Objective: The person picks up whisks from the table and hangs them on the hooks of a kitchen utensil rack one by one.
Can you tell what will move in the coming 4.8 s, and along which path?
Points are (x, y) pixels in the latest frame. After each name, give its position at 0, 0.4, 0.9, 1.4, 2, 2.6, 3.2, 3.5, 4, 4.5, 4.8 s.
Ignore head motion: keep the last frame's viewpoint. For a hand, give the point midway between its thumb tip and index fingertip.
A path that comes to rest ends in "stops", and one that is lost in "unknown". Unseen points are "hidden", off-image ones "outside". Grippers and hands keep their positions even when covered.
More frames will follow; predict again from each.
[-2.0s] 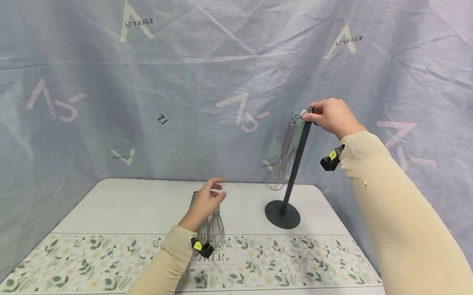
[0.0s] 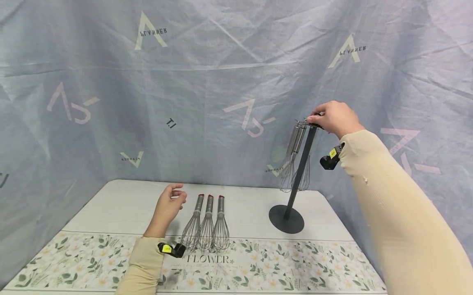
steel whisk with red cap: (195, 220) (195, 220) (195, 220) (195, 220) (195, 220) (197, 219) (196, 214) (193, 210) (193, 200) (198, 189) (200, 182)
left hand: (184, 189) (184, 189) (184, 189) (185, 195) (192, 202) (200, 206) (198, 202) (196, 198) (197, 189) (202, 177) (205, 168)

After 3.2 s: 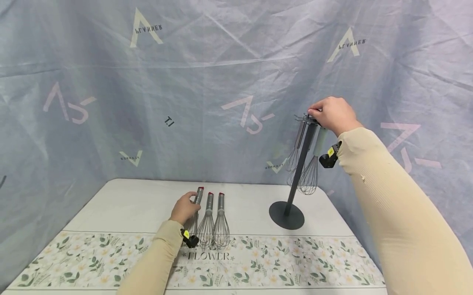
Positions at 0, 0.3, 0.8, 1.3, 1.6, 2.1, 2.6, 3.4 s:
steel whisk with red cap: (195, 212) (192, 208) (192, 199) (196, 187) (199, 180) (215, 167) (237, 157) (270, 150)
left hand: (198, 201) (196, 196) (196, 187) (201, 175) (204, 167) (220, 153) (243, 144) (276, 136)

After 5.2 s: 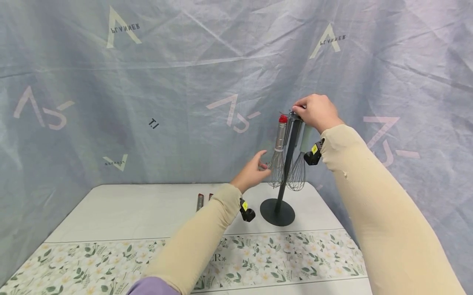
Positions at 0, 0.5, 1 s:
left hand: (269, 160) (226, 184) (186, 191)

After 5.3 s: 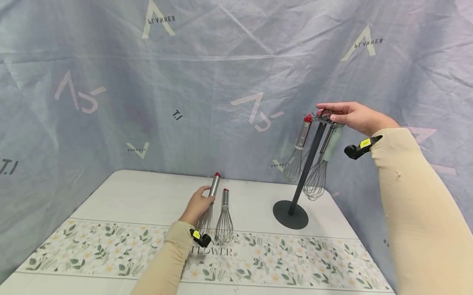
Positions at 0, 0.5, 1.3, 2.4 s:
steel whisk with red cap: (209, 202) (211, 192) (231, 169) (264, 150)
left hand: (213, 192) (215, 181) (237, 158) (274, 139)

